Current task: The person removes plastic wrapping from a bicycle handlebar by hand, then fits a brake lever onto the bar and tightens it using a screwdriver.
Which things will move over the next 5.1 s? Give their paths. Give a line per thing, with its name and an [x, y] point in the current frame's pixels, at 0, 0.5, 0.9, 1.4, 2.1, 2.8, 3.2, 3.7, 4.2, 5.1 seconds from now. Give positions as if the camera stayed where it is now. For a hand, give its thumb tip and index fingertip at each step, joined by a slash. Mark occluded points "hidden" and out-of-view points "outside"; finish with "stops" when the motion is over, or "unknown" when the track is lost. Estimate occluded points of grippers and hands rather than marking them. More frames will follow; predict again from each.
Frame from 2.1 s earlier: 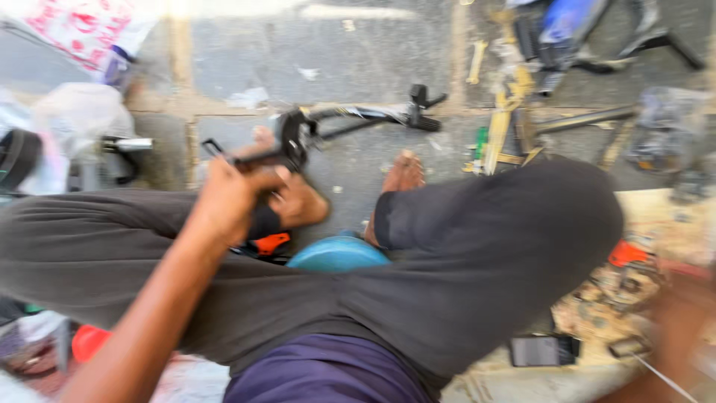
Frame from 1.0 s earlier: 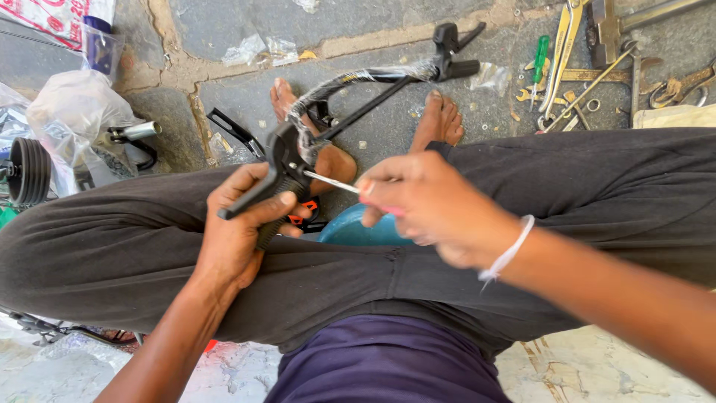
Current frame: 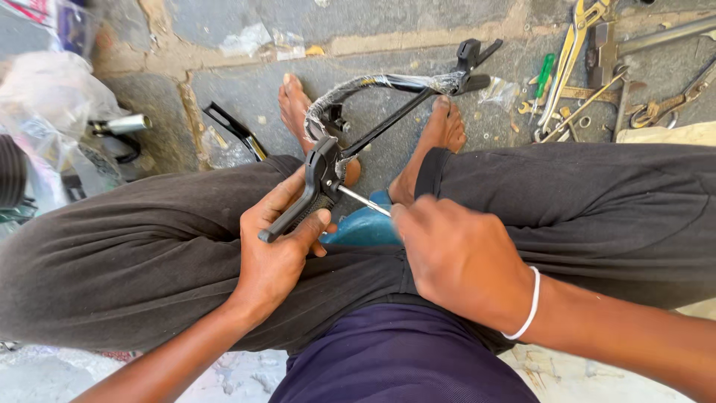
black bicycle handlebar with brake levers: [331, 98] [324, 86] [323, 81] [324, 89] [335, 86] [326, 93] [329, 79] [367, 113] [486, 223] [348, 236]
screwdriver with pink-red handle: [389, 214] [425, 228] [389, 214] [406, 226] [420, 249] [410, 230] [399, 233] outside hidden [543, 341]
left hand: [328, 215]/[318, 168] [333, 220]/[322, 172] [329, 220]/[317, 175] [331, 225]/[330, 200] [346, 228]/[337, 200] [338, 224]/[335, 200] [339, 213]/[335, 188] [259, 280]/[256, 257] [292, 317]/[286, 268] [295, 198]/[305, 113]
right hand: [410, 240]/[400, 210] [407, 245]/[403, 229] [413, 250]/[395, 204] [401, 245]/[400, 223] [415, 257]/[412, 244] [427, 257]/[401, 215] [405, 232]/[393, 238] outside/[714, 96] unknown

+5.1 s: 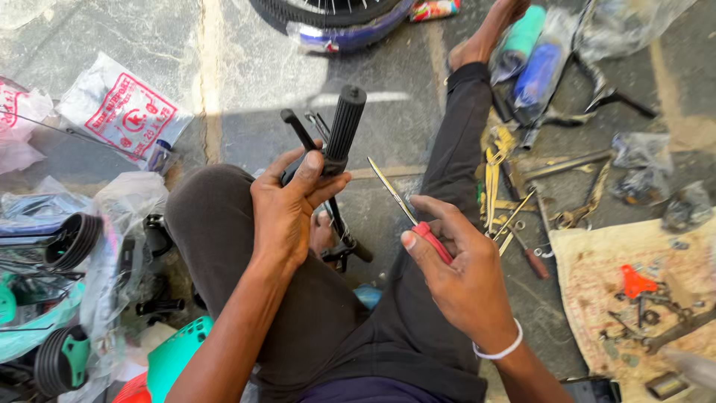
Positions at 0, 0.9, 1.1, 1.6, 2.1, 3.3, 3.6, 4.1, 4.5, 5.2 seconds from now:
black bicycle handlebar with brake levers: [332, 199] [330, 192] [335, 191] [346, 202] [350, 210] [338, 215] [325, 215] [329, 216] [331, 217] [338, 214]
screwdriver with pink-red handle: [416, 224] [377, 219] [376, 219] [376, 219] [375, 226] [375, 241] [371, 244] [372, 242] [372, 246] [375, 249]
left hand: [313, 157]/[319, 148] [293, 164]/[307, 170] [295, 168]/[309, 171] [322, 171]/[326, 183] [333, 174]/[328, 194] [325, 179]/[309, 204] [311, 173]/[304, 202] [308, 174]/[301, 197] [306, 177]/[303, 198] [315, 182]/[318, 202]
right hand: [406, 230]/[413, 196] [373, 242]/[378, 218] [381, 242]/[378, 217] [393, 243]/[393, 222] [383, 258]/[391, 233] [363, 256]/[373, 229] [379, 260]/[374, 232] [383, 264]/[378, 241] [378, 266]/[375, 240] [376, 268]/[377, 242]

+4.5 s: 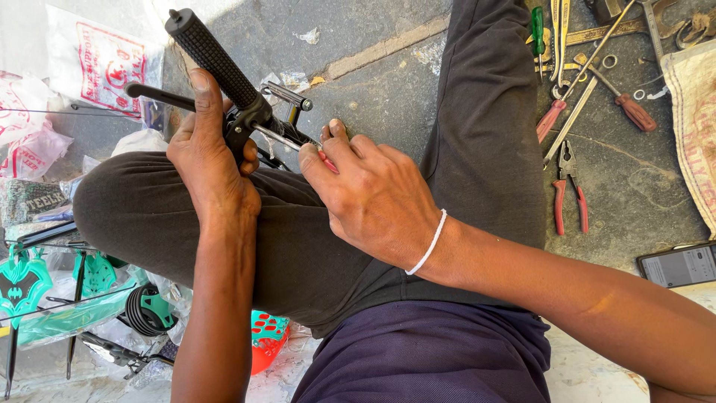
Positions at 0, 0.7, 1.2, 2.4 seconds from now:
screwdriver with pink-red handle: [313, 154] [308, 162] [297, 147] [322, 162]
right hand: [330, 178]/[313, 146] [315, 186]/[310, 151] [323, 166]/[317, 147] [312, 166]/[306, 163]

